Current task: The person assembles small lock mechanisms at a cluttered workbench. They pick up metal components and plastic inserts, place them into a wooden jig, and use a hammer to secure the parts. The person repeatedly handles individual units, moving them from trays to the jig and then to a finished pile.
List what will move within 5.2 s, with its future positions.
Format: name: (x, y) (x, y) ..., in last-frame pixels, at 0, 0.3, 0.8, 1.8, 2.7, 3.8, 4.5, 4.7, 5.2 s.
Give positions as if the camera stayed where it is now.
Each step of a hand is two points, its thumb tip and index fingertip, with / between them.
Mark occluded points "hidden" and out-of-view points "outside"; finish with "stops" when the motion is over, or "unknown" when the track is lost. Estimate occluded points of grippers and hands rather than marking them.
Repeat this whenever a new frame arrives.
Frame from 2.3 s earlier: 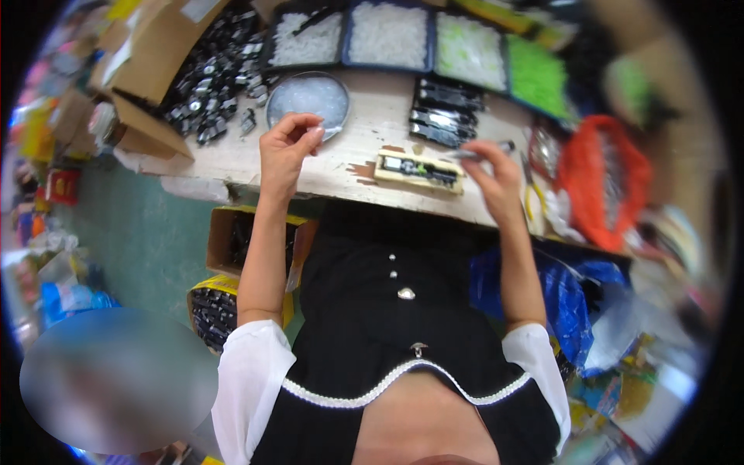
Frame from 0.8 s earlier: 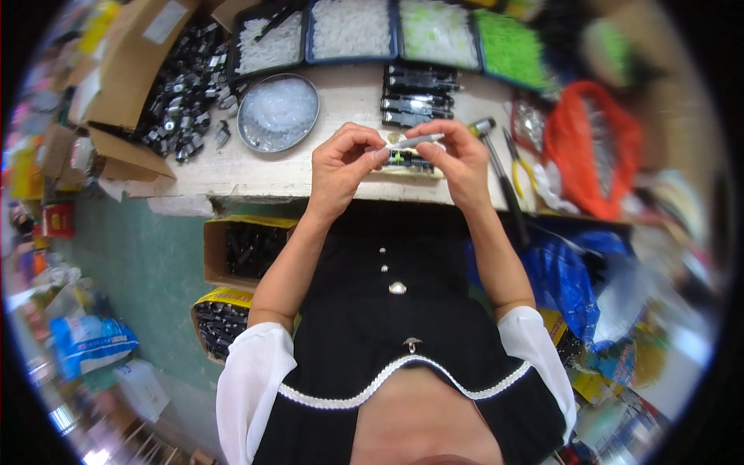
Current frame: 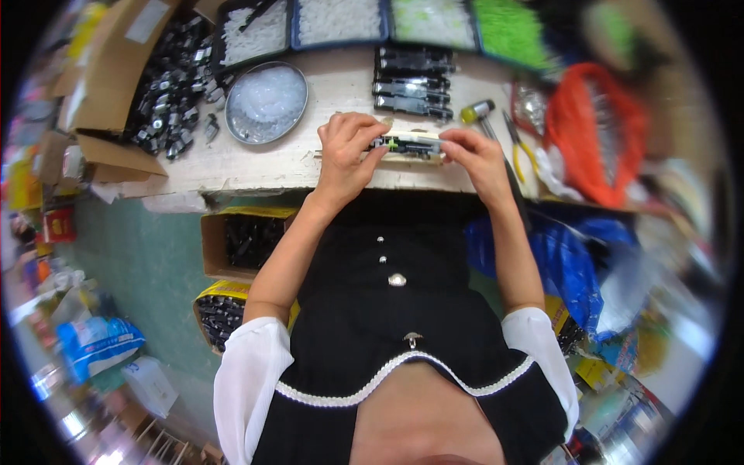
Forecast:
small hammer with yellow tip: (493, 139) (493, 139) (493, 139) (493, 139) (493, 139) (493, 139) (494, 141) (493, 143) (465, 153)
black lock cover: hidden hidden hidden hidden outside (426, 123) (409, 142) stops
left hand: (385, 149)/(386, 130) (389, 149)/(388, 130) (389, 150)/(388, 130) (388, 150)/(388, 144) (387, 157)/(386, 154) (380, 152)/(386, 126) (361, 154)/(377, 137) (358, 155)/(376, 137) (350, 151)/(388, 144)
right hand: (442, 145)/(438, 138) (436, 147)/(433, 143) (433, 147)/(431, 142) (429, 147)/(431, 145) outside (408, 140)/(399, 142) (488, 144)/(488, 141) (484, 148)/(490, 138) (464, 159)/(464, 145)

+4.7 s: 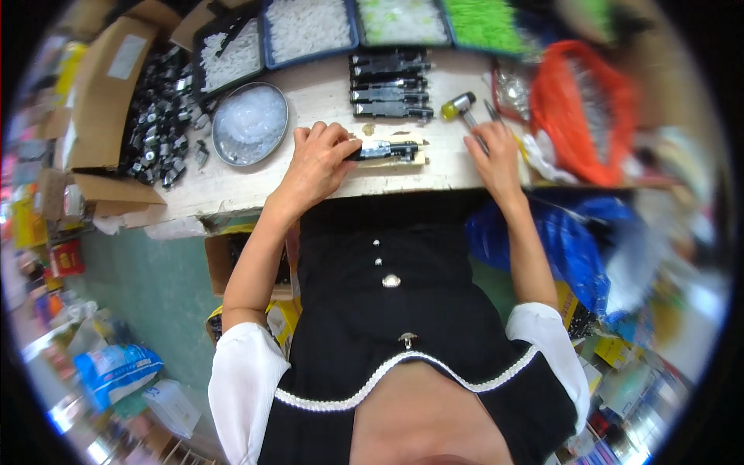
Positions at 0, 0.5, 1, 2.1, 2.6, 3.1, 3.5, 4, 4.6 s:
small hammer with yellow tip: (478, 135) (447, 149) (423, 150) (357, 136) (426, 133) (480, 137) (488, 142) stops
black lock housing: (386, 152) (386, 152) (386, 152) (386, 152) (386, 152) (384, 87) (372, 65) hidden hidden
black lock cover: (385, 149) (381, 152) (380, 154) (340, 159) (340, 159) (376, 80) (348, 54) hidden hidden
black lock housing: (231, 35) (231, 35) (231, 35) (231, 35) (231, 35) (231, 35) (231, 35) (238, 35) (270, 24)
small silver metal block: (201, 153) (201, 153) (201, 153) (201, 153) (201, 153) (201, 153) (201, 153) (203, 154) (202, 137)
left hand: (344, 164)/(359, 145) (335, 162)/(373, 150) (341, 158)/(375, 149) (342, 166)/(312, 122) (344, 164)/(339, 115) (375, 98)/(383, 80) (359, 89)/(360, 81) (210, 160)/(202, 155) (224, 144)/(217, 141)
right hand: (470, 141)/(475, 130) (449, 156)/(447, 141) (429, 157)/(433, 143) (364, 142)/(362, 131) (424, 138)/(422, 122) (485, 140)/(484, 124) (396, 59)/(387, 48) (241, 14)/(252, 10) (263, 5)/(263, 1)

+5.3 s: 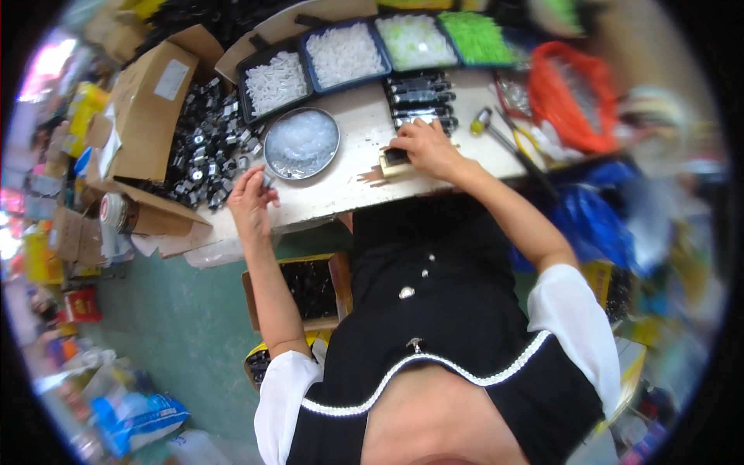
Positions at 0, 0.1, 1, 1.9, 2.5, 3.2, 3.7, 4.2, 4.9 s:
black lock housing: (407, 152) (407, 155) (416, 156) (423, 153) stops
small silver metal block: (266, 180) (286, 177) (388, 156) (394, 157) stops
small white plastic piece: hidden hidden hidden hidden hidden (348, 62) (409, 131) (402, 131) hidden
left hand: (258, 172)/(260, 168) (276, 172)/(277, 167) (378, 153)/(375, 148) (382, 157)/(379, 153) (340, 56)/(331, 50) (345, 59)/(345, 53) (410, 136)/(408, 120) (400, 138)/(399, 124) (386, 154)/(384, 146)
right hand: (411, 150)/(396, 147) (406, 155)/(388, 150) (414, 138)/(405, 129) (431, 117)/(427, 117) (514, 102)/(512, 103) (506, 89)/(505, 87) (418, 123)/(419, 121) (420, 117)/(419, 112) (408, 155)/(410, 153)

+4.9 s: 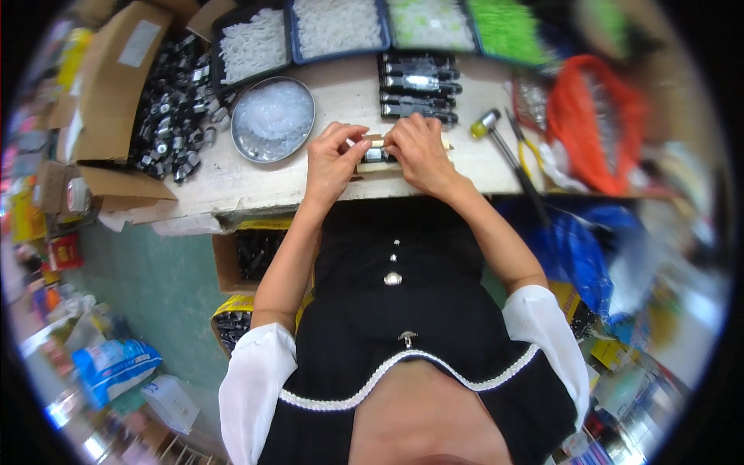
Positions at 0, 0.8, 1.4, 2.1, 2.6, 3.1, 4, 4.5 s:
small pale plastic piece: hidden hidden hidden (419, 81) (405, 137) (400, 132) (396, 152) hidden
thin metal pin: hidden hidden hidden (446, 100) (408, 135) (400, 137) hidden hidden
left hand: (367, 143)/(366, 133) (384, 152)/(380, 139) (406, 28)/(407, 29) (415, 82)/(420, 74) (400, 146)/(399, 137) (392, 137)/(396, 132) (392, 162)/(392, 146) (430, 133)/(426, 122)
right hand: (392, 147)/(394, 146) (422, 128)/(422, 123) (452, 132)/(450, 126) (456, 105)/(457, 100) (418, 132)/(414, 125) (411, 127)/(410, 120) (407, 160)/(405, 151) (469, 127)/(468, 121)

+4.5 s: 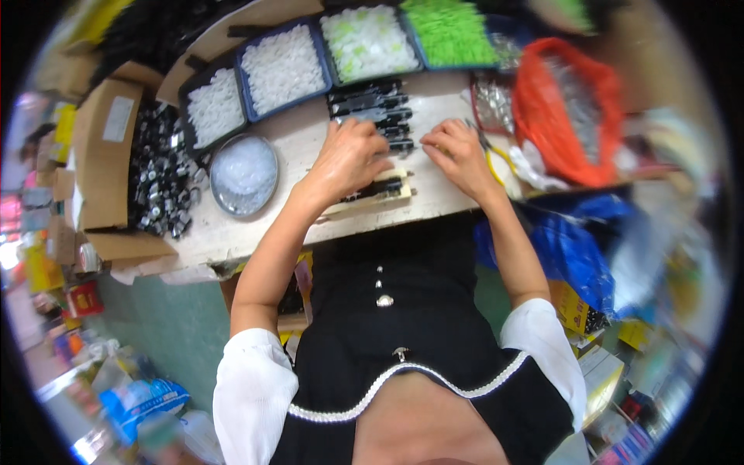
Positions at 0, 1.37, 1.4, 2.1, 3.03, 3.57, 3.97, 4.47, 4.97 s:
small green plastic piece: hidden (398, 145) (395, 147) (368, 158) (360, 161) (361, 164) (369, 182) stops
thin metal pin: hidden (420, 131) (413, 134) (370, 151) (353, 170) (355, 170) hidden hidden hidden
left hand: (386, 164)/(382, 154) (392, 140)/(396, 131) (386, 148)/(390, 139) (356, 163)/(357, 156) (348, 168)/(349, 162) (348, 176)/(346, 166) (357, 193)/(352, 189) (360, 195)/(357, 192) (365, 193)/(363, 184)
right hand: (427, 149)/(426, 143) (431, 124)/(425, 120) (420, 131)/(414, 128) (377, 142)/(375, 142) (364, 169)/(365, 164) (366, 172)/(366, 166) (375, 188)/(374, 183) (375, 192)/(370, 191) (464, 125)/(463, 116)

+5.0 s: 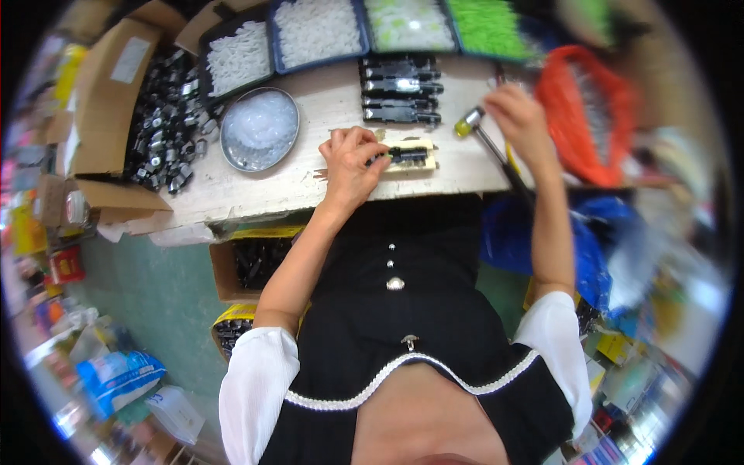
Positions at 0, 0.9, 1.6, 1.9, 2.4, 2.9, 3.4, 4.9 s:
slim white plastic insert: hidden hidden hidden hidden (257, 51) (241, 68) (274, 146) (362, 140)
grey metal rod: hidden hidden hidden hidden hidden (597, 102) (544, 88) (387, 133)
left hand: (387, 162)/(386, 153) (267, 46)/(255, 36) (269, 54)/(260, 47) (266, 59)/(258, 51) (263, 58)/(257, 49) (245, 73)/(243, 64) (273, 149)/(273, 145) (355, 144)/(351, 140)
right hand: (495, 109)/(494, 101) (585, 121)/(590, 107) (585, 117)/(589, 109) (586, 113)/(589, 104) (591, 112)/(593, 108) (597, 105)/(601, 99) (543, 93)/(544, 82) (394, 143)/(395, 126)

